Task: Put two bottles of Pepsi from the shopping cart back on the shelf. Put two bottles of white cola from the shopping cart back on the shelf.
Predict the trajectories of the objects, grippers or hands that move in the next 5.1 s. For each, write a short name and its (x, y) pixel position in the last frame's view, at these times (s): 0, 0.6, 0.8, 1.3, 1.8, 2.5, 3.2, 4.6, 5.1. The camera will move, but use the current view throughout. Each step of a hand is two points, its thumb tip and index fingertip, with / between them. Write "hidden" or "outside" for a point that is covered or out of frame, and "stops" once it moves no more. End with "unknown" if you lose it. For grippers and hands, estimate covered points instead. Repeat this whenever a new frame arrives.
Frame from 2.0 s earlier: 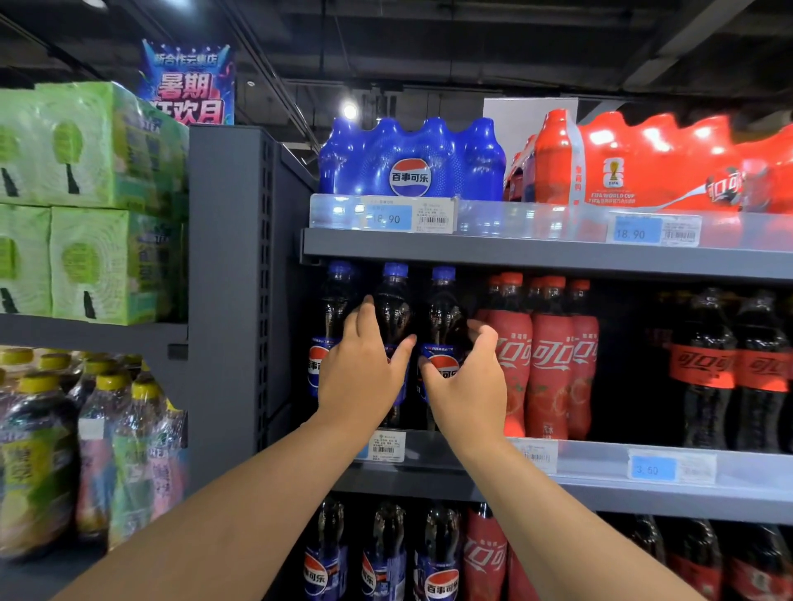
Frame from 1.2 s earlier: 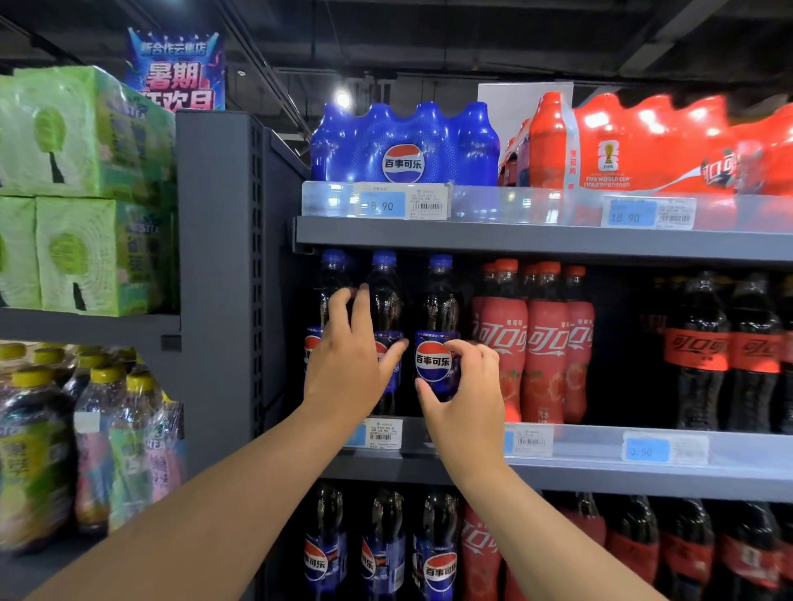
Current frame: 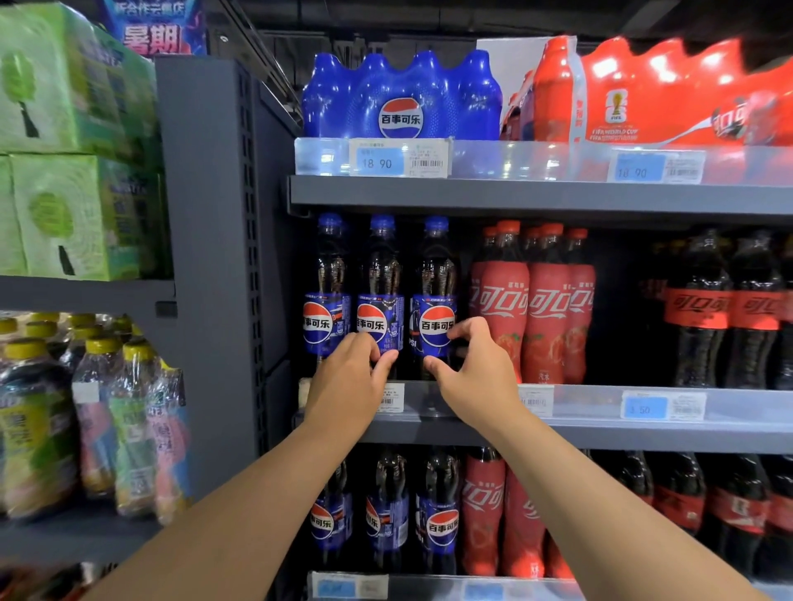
left hand: (391, 349)/(372, 363) (329, 582)/(319, 514) outside outside outside outside outside outside outside
right hand: (425, 358)/(450, 338) (441, 598)/(448, 549) outside outside outside outside outside outside outside

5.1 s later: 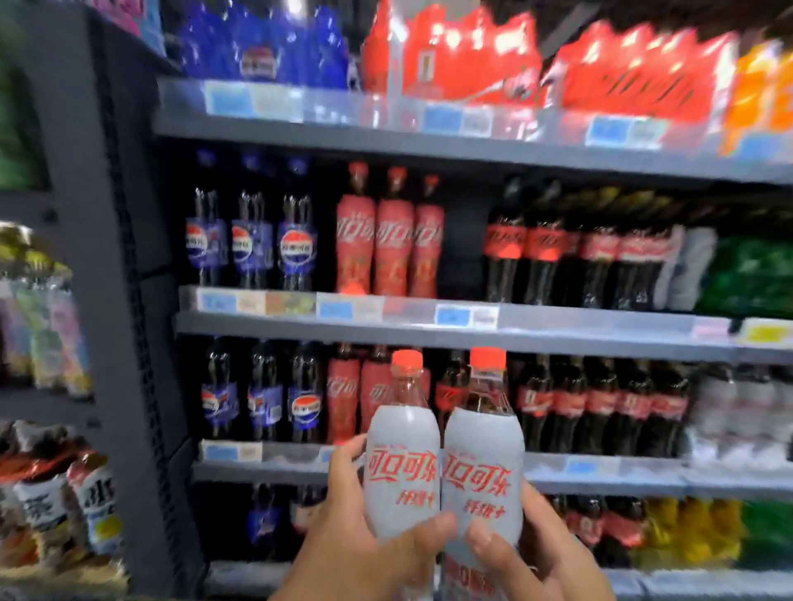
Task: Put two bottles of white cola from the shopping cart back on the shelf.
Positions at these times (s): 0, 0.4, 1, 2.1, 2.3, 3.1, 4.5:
white-label cola bottle with red cap: (481, 483) outside outside outside outside (767, 266) (771, 265)
white-label cola bottle with red cap: (403, 481) (712, 460) outside outside (783, 262) (734, 264) (751, 262)
left hand: (444, 536)/(392, 432) (730, 495)/(608, 371) outside/(776, 267) outside/(769, 252) (782, 277)/(741, 249) (707, 291)/(681, 262) (691, 297)/(701, 290)
right hand: (478, 579)/(481, 465) outside outside outside (786, 284)/outside (725, 294)/(732, 270) (725, 295)/(714, 284)

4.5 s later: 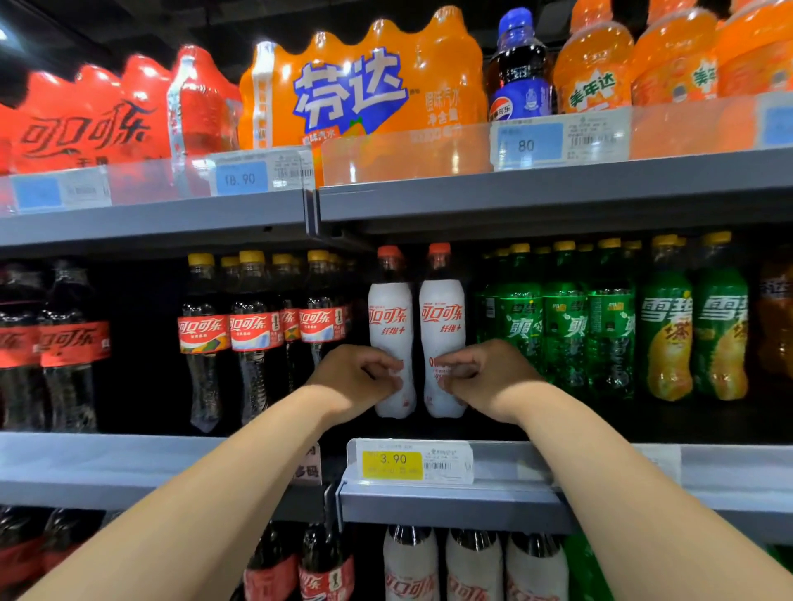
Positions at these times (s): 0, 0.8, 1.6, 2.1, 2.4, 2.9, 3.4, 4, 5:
white-label cola bottle with red cap: (392, 332) (346, 345) stops
left hand: (394, 383)/(401, 372) outside unknown
right hand: (443, 378)/(432, 360) outside unknown

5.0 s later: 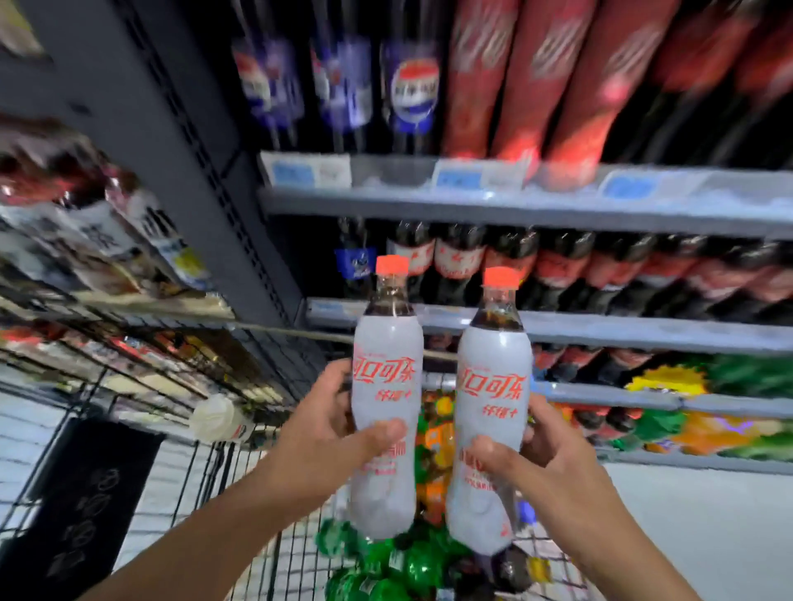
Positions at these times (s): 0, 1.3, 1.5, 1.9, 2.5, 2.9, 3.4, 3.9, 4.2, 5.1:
white-label cola bottle with red cap: (491, 409) hidden hidden hidden outside outside outside outside outside hidden
white-label cola bottle with red cap: (385, 399) hidden hidden hidden outside outside hidden hidden hidden hidden

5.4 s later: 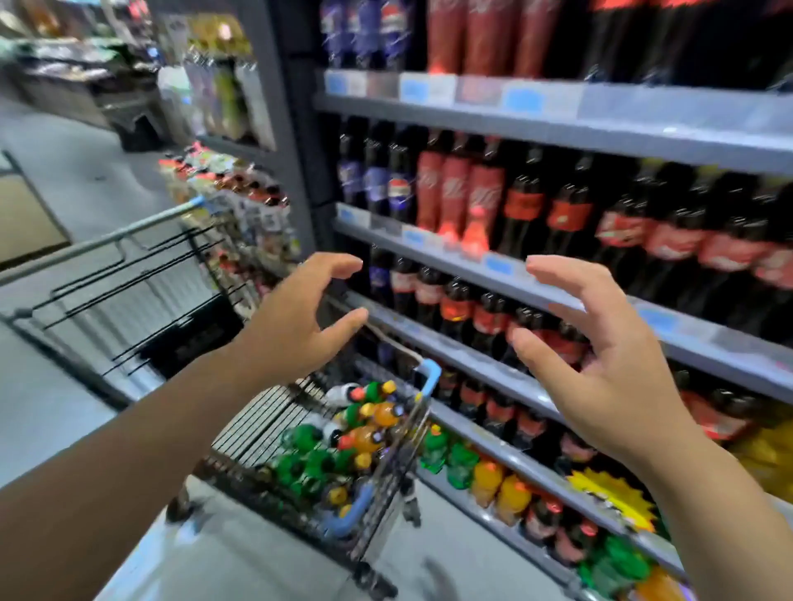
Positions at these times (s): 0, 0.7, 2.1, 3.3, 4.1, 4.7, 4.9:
white-label cola bottle with red cap: (343, 395) (343, 395) (349, 373) (370, 382) (375, 360) (451, 265) (534, 261)
white-label cola bottle with red cap: (325, 429) (325, 429) (325, 429) (325, 437) (324, 345) (399, 253) (475, 256)
left hand: (366, 309)/(360, 267) (306, 372)/(305, 346) (345, 361)/(349, 356) (310, 428)/(330, 426) (314, 334)/(326, 348) (372, 249)/(414, 249) (455, 269)/(490, 241)
right hand: (514, 327)/(522, 270) (348, 366)/(360, 344) (331, 377)/(348, 366) (350, 389)/(362, 375) (351, 367)/(365, 350) (412, 269)/(458, 253) (482, 268)/(562, 243)

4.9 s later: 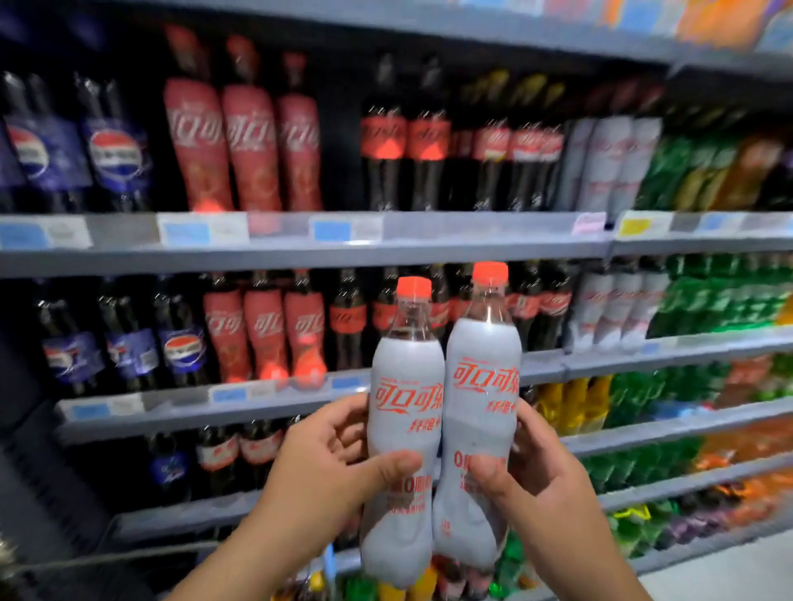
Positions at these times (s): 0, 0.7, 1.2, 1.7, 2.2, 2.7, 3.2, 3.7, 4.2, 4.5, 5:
white-label cola bottle with red cap: (478, 415) outside (756, 148) (685, 157) (653, 169) stops
white-label cola bottle with red cap: (404, 431) (766, 176) (705, 122) (691, 146) (680, 155) (661, 160) (663, 161) (662, 162) (665, 162) (668, 161) (661, 159)
left hand: (429, 471)/(402, 405) (715, 209)/(663, 184) (659, 170)/(652, 132) (656, 180)/(637, 159) (648, 176)/(619, 169) (638, 181)/(591, 163) (639, 206)/(595, 172) (628, 207)/(599, 179) (631, 207)/(602, 184) (642, 203)/(599, 186) (634, 205)/(601, 190)
right hand: (478, 463)/(490, 388) outside (715, 185)/(764, 145) (666, 190)/(689, 154) (653, 193)/(654, 171) (646, 207)/(640, 187) (646, 212)/(645, 191) (654, 205)/(649, 189) (648, 208)/(648, 193) (651, 206)/(647, 193) (653, 203)/(652, 193)

